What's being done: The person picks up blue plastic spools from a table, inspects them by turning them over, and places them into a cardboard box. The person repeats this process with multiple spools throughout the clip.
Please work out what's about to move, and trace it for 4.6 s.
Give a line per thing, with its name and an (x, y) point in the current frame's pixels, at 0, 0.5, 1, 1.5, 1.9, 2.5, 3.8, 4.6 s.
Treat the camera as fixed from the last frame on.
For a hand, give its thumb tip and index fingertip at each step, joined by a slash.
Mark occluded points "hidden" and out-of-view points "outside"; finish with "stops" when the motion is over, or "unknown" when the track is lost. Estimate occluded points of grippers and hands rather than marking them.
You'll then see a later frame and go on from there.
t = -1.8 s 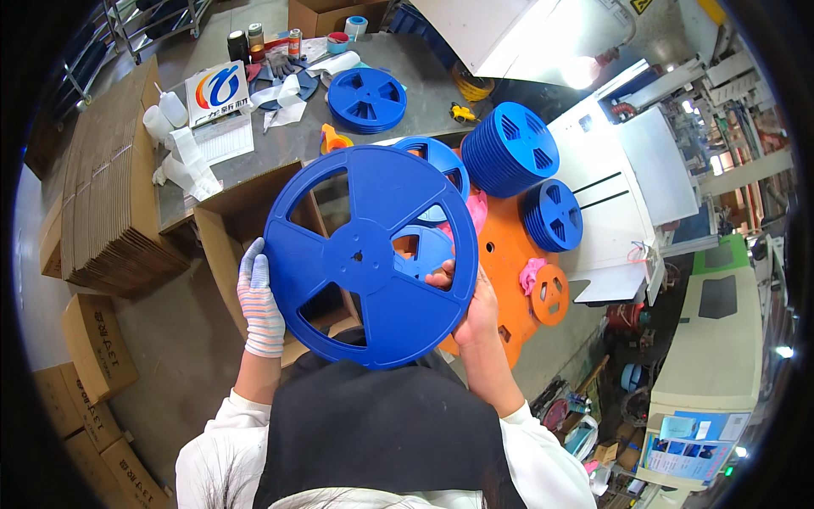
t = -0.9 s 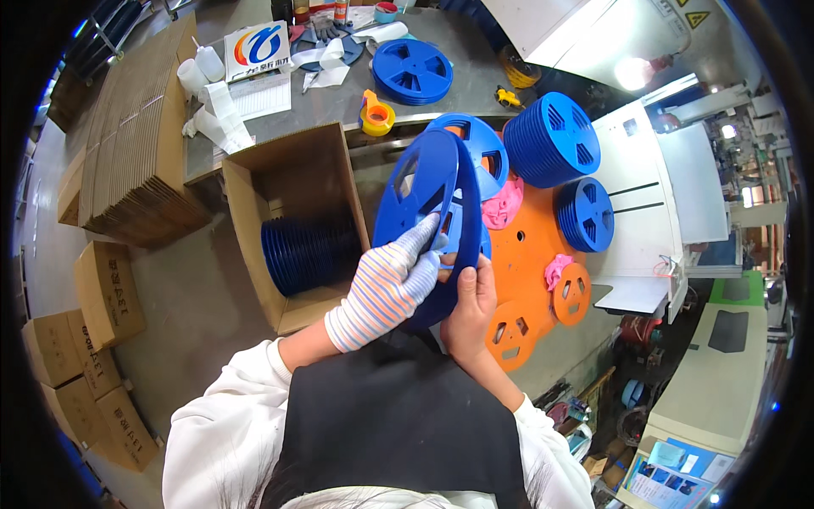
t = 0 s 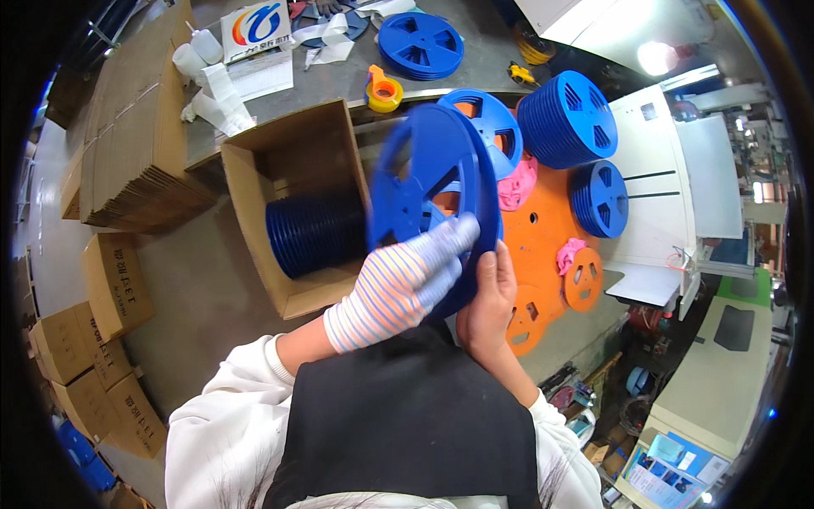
blue plastic spool: (430, 207) (405, 206) (412, 197) (411, 194) (394, 214) (370, 233) (366, 229) (352, 230)
left hand: (447, 268)/(472, 234) (303, 240)/(320, 217) (256, 218)/(268, 197) (269, 216)/(276, 196) (281, 230)/(282, 215) (273, 251)/(269, 239) (264, 232)/(260, 220) (256, 231)/(250, 225)
right hand: (492, 249)/(477, 235) (520, 241)/(499, 238) (519, 237)/(505, 217) (529, 236)/(507, 214) (503, 241)/(481, 238) (460, 253)/(444, 249) (455, 244)/(442, 254) (441, 261)/(425, 245)

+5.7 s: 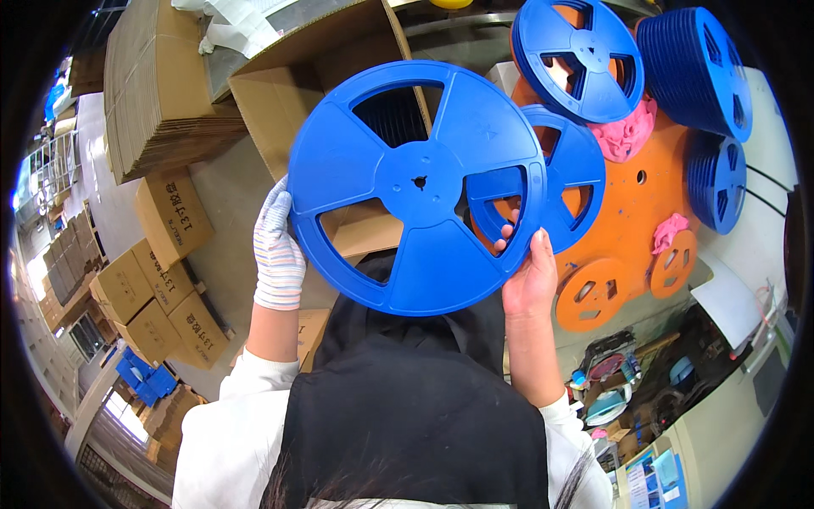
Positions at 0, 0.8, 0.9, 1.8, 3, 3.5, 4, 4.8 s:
blue plastic spool: (418, 185) (451, 164) (450, 163) (387, 173) (339, 153) (357, 158) (410, 177) (377, 157)
left hand: (281, 194)/(292, 175) (303, 209)/(297, 188) (315, 207)/(307, 185) (339, 195)/(418, 176) (315, 177)/(365, 152) (325, 162)/(393, 154) (267, 201)/(282, 184) (372, 206)/(337, 160)
right hand: (541, 230)/(529, 221) (557, 235)/(547, 218) (556, 236)/(548, 219) (532, 260)/(541, 230) (477, 258)/(475, 244) (415, 272)/(421, 229) (526, 207)/(498, 221) (492, 197)/(436, 200)

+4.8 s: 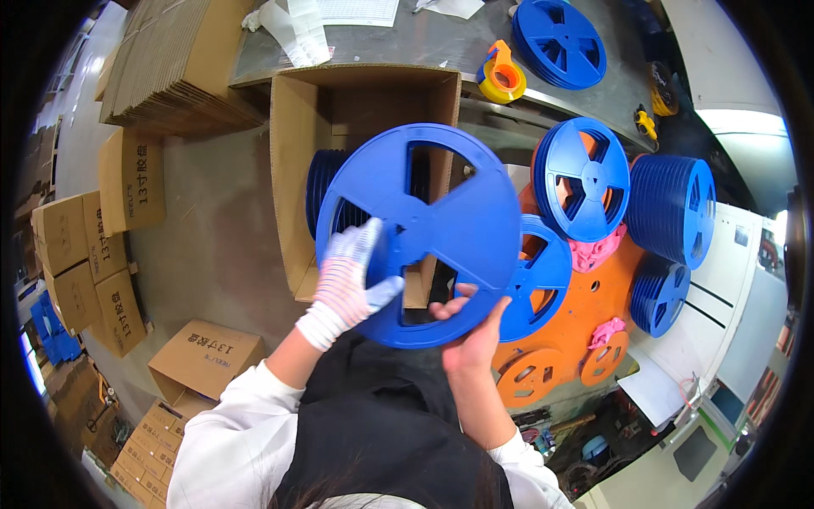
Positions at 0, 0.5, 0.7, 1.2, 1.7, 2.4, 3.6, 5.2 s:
blue plastic spool: (415, 234) (373, 241) (377, 242) (365, 232) (354, 220) (408, 181) hidden hidden
small stack of blue plastic spools: (582, 179) (582, 179) (582, 179) (582, 179) (582, 179) (582, 179) (630, 179) (520, 327)
left hand: (393, 276)/(373, 222) (345, 270)/(402, 258) (342, 270)/(403, 260) (330, 255)/(394, 244) (336, 243)/(381, 226) (416, 193)/(412, 185) (367, 255)/(370, 251) (394, 272)/(399, 231)
right hand: (504, 298)/(456, 288) (537, 307)/(522, 286) (525, 306)/(509, 288) (517, 301)/(501, 287) (513, 303)/(497, 290) (497, 305)/(481, 297) (643, 193)/(640, 189) (586, 413)/(577, 390)

